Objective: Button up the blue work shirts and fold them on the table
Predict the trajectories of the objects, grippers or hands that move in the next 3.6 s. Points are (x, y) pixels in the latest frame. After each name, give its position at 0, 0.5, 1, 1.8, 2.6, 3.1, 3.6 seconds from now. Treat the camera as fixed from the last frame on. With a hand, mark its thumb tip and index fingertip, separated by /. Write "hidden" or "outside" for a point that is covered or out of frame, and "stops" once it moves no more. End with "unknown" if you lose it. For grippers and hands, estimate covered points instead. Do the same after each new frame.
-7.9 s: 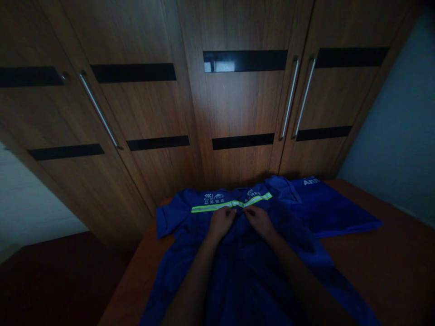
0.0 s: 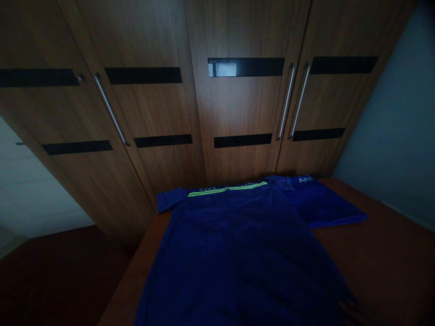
blue work shirt with reflective stripe: hidden hidden (237, 249) (235, 239) (232, 240) (231, 242) (232, 244)

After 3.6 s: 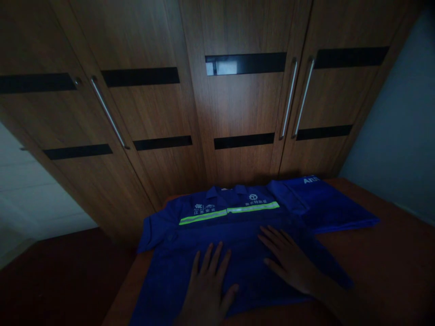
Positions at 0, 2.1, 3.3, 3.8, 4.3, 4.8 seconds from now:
left hand: (232, 286)/(231, 252) (158, 256)/(159, 262) unknown
right hand: (267, 261)/(258, 238) (302, 220)/(303, 224) (243, 272)/(235, 252) (240, 271)/(231, 251) (238, 269)/(228, 249) (236, 267)/(228, 249)

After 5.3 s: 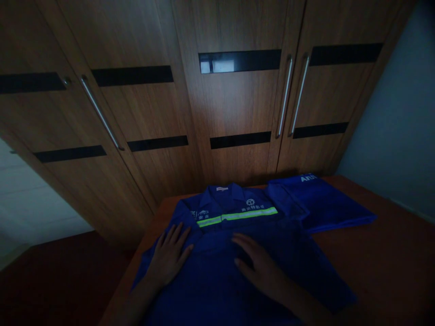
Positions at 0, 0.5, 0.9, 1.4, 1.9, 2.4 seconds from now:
right hand: (240, 256)/(234, 238) (287, 193)/(291, 192) (291, 195)/(288, 199) (301, 197)/(297, 196) (264, 255)/(256, 234) (261, 235)/(255, 220)

